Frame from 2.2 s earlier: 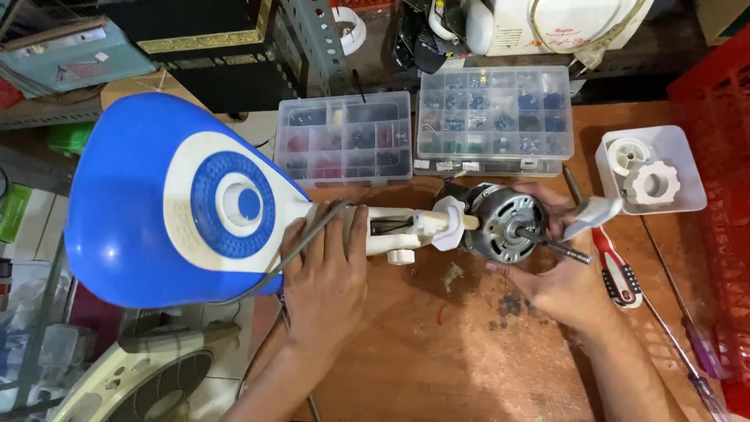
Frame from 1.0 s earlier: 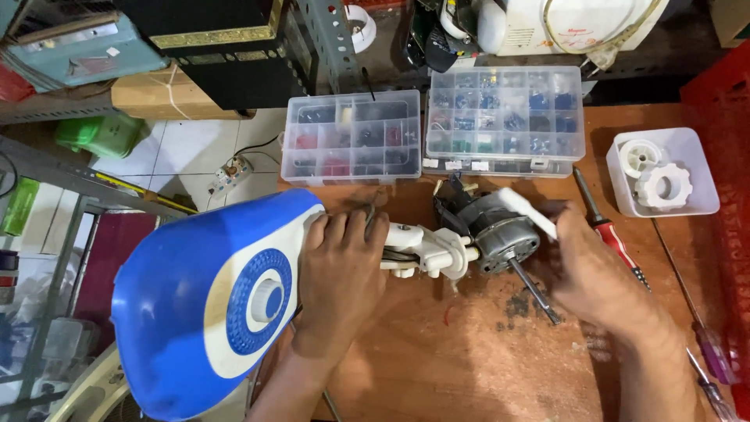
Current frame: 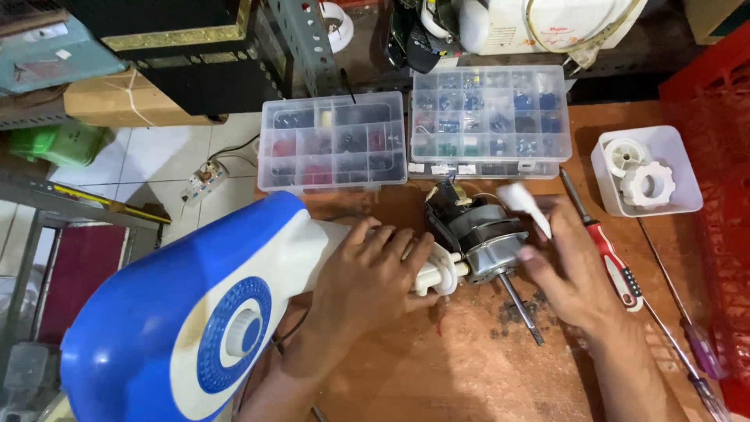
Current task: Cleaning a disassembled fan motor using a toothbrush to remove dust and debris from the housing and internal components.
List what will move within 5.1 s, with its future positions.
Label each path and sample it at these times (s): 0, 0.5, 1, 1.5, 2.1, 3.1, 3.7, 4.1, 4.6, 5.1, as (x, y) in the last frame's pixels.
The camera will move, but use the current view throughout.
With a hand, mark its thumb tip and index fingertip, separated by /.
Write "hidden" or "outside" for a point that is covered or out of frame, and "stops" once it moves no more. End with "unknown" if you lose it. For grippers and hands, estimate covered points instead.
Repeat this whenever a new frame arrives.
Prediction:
blue and white fan body with exposed motor: (279, 267) (260, 260) (260, 263) (262, 265) (262, 271) (265, 269) (271, 267) stops
white toothbrush: (539, 219) (546, 251) (526, 264) (555, 224) (537, 247) (529, 253) (535, 252) (540, 245) (547, 242) (530, 249)
left hand: (443, 300)/(428, 234) (433, 291)/(421, 239) (452, 290)/(439, 242) (451, 297)/(431, 259) (458, 301)/(431, 264) (463, 302)/(431, 241) (466, 302)/(433, 242) (464, 303)/(435, 239) (466, 298)/(433, 241) (466, 296)/(435, 243)
right hand: (524, 249)/(522, 217) (535, 264)/(540, 267) (522, 277)/(525, 267) (555, 232)/(565, 220) (548, 266)/(540, 249) (540, 269)/(538, 259) (544, 263)/(541, 258) (555, 258)/(546, 248) (560, 255)/(550, 246) (541, 264)/(541, 270)

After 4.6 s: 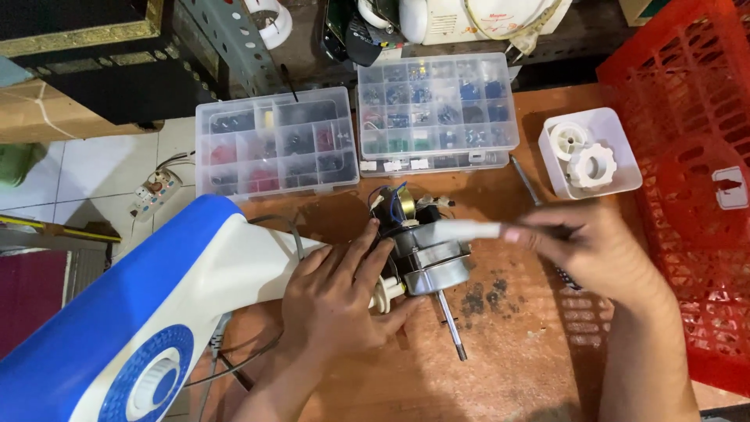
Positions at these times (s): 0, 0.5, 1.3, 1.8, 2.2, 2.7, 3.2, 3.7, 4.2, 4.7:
blue and white fan body with exposed motor: (216, 284) (215, 282) (215, 282) (210, 294) (201, 300) (204, 295) (205, 298) (207, 310) (208, 303) (205, 305)
white toothbrush: (502, 231) (486, 239) (485, 231) (477, 229) (477, 232) (487, 241) (507, 232) (481, 247) (493, 250) (513, 247)
left hand: (426, 297)/(387, 241) (425, 295)/(389, 242) (423, 294)/(388, 242) (426, 301)/(389, 242) (423, 299)/(387, 248) (420, 298)/(388, 243) (420, 297)/(391, 243) (407, 296)/(390, 255) (403, 288)/(383, 253) (402, 285)/(384, 259)
right hand: (515, 242)/(505, 234) (497, 254)/(498, 259) (492, 245)/(493, 247) (483, 239)/(479, 243) (480, 239)/(483, 252) (488, 244)/(491, 256) (516, 237)/(507, 238) (488, 254)/(481, 253) (502, 254)/(491, 255) (525, 251)/(518, 251)

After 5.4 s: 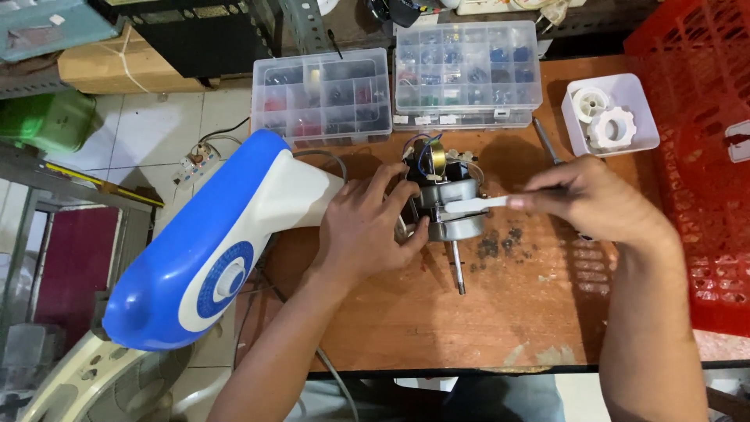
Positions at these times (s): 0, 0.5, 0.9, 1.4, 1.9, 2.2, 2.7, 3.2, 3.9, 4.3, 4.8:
white toothbrush: (506, 200) (513, 200) (521, 199) (521, 190) (517, 201) (519, 173) (491, 155) (494, 176) (523, 182) (524, 190) (523, 211)
left hand: (426, 214)/(411, 188) (424, 213)/(412, 188) (425, 213)/(412, 188) (424, 213)/(412, 190) (425, 207)/(407, 174) (428, 210)/(424, 169) (428, 208)/(409, 182) (396, 179)/(403, 170) (403, 189)/(397, 176) (387, 184)/(395, 180) (370, 238)/(399, 201)
right hand: (518, 207)/(513, 219) (526, 204)/(517, 208) (532, 205)/(525, 206) (533, 196)/(524, 205) (522, 207)/(515, 217) (526, 179)/(519, 186) (497, 167)/(497, 186) (501, 176)/(501, 193) (532, 189)/(527, 199) (533, 195)/(524, 203) (536, 209)/(521, 214)

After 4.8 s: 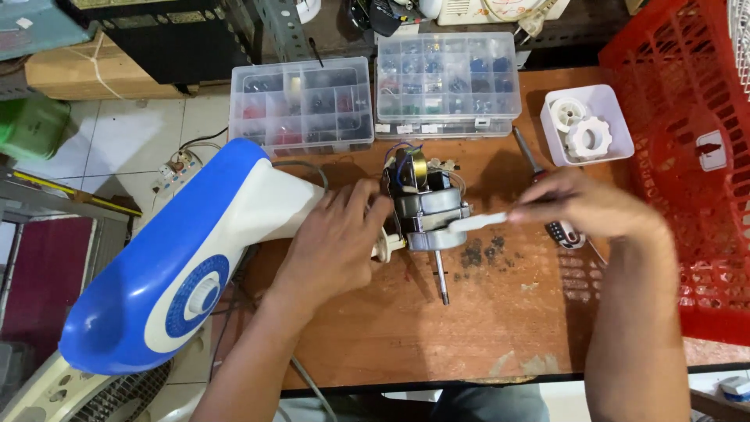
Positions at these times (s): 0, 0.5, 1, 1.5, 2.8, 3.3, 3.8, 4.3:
blue and white fan body with exposed motor: (239, 226) (227, 216) (217, 164) (213, 163) (213, 172) stops
white toothbrush: (506, 217) (496, 169) (479, 157) (513, 205) (483, 255) (462, 234) (451, 248) (460, 250)
left hand: (353, 247)/(382, 208) (394, 256)/(381, 208) (380, 182)/(382, 159) (404, 223)/(401, 149) (399, 222)/(389, 175) (400, 224)/(391, 179) (385, 197)/(391, 181) (405, 215)/(390, 180)
right hand: (518, 215)/(504, 220) (500, 171)/(500, 188) (483, 158)/(484, 181) (512, 218)/(513, 240) (494, 267)/(491, 282) (475, 246)/(471, 234) (464, 255)/(453, 253) (468, 261)/(466, 268)

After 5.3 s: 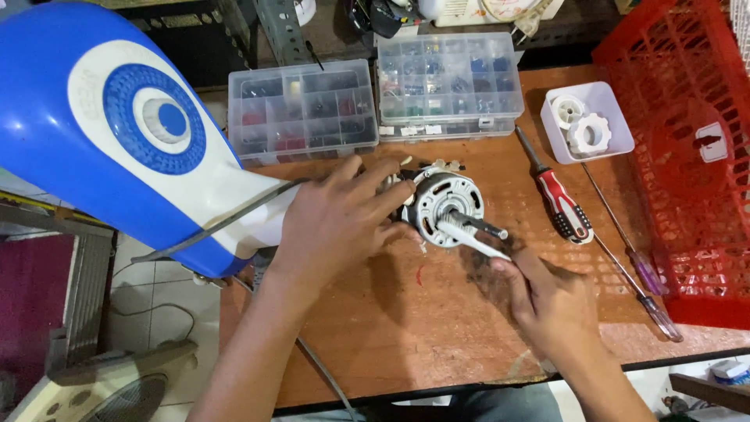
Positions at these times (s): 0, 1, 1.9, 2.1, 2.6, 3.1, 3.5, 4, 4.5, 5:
white toothbrush: (492, 252) (516, 257) (471, 261) (543, 239) (508, 189) (486, 191) (525, 163) (491, 173) (514, 181) (502, 178)
left hand: (417, 240)/(401, 193) (415, 237)/(402, 191) (410, 235)/(401, 192) (410, 236)/(404, 192) (410, 237)/(403, 191) (402, 223)/(404, 192) (402, 228)/(402, 191) stops
right hand: (503, 265)/(510, 254) (527, 265)/(530, 281) (484, 277)/(494, 283) (558, 257)/(556, 248) (531, 189)/(509, 190) (521, 193)/(494, 185) (543, 163)/(522, 162) (511, 176)/(489, 173) (534, 183)/(512, 176) (517, 180)/(499, 176)

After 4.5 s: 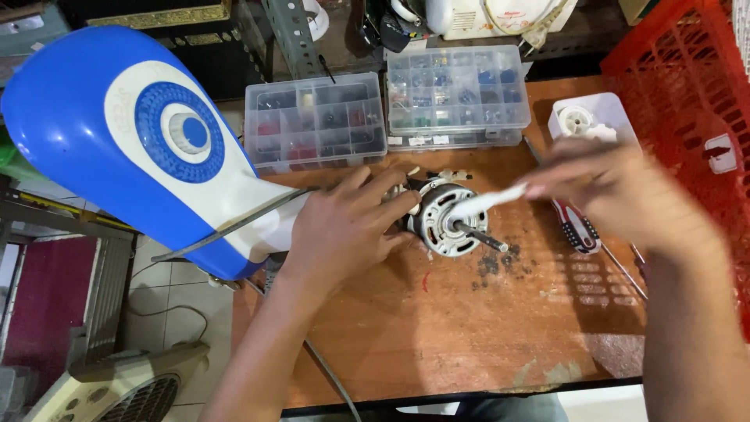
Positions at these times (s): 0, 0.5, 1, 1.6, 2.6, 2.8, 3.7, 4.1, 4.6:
blue and white fan body with exposed motor: (238, 199) (237, 199) (236, 200) (235, 199) (230, 199) (233, 198) (231, 184) stops
white toothbrush: (518, 191) (506, 188) (513, 197) (522, 230) (521, 263) (500, 273) (495, 249) (479, 265) (468, 250)
left hand: (409, 241)/(409, 201) (410, 239)/(409, 201) (410, 239)/(406, 203) (408, 240)/(407, 200) (412, 244)/(405, 205) (413, 240)/(407, 198) (388, 213)/(406, 169) (413, 232)/(407, 169) (408, 228)/(403, 172)
right hand: (538, 193)/(516, 186) (520, 190)/(502, 187) (531, 203)/(512, 200) (543, 242)/(523, 227) (523, 291)/(517, 278) (507, 293)/(502, 276) (511, 256)/(507, 250) (486, 278)/(489, 267) (484, 256)/(479, 251)

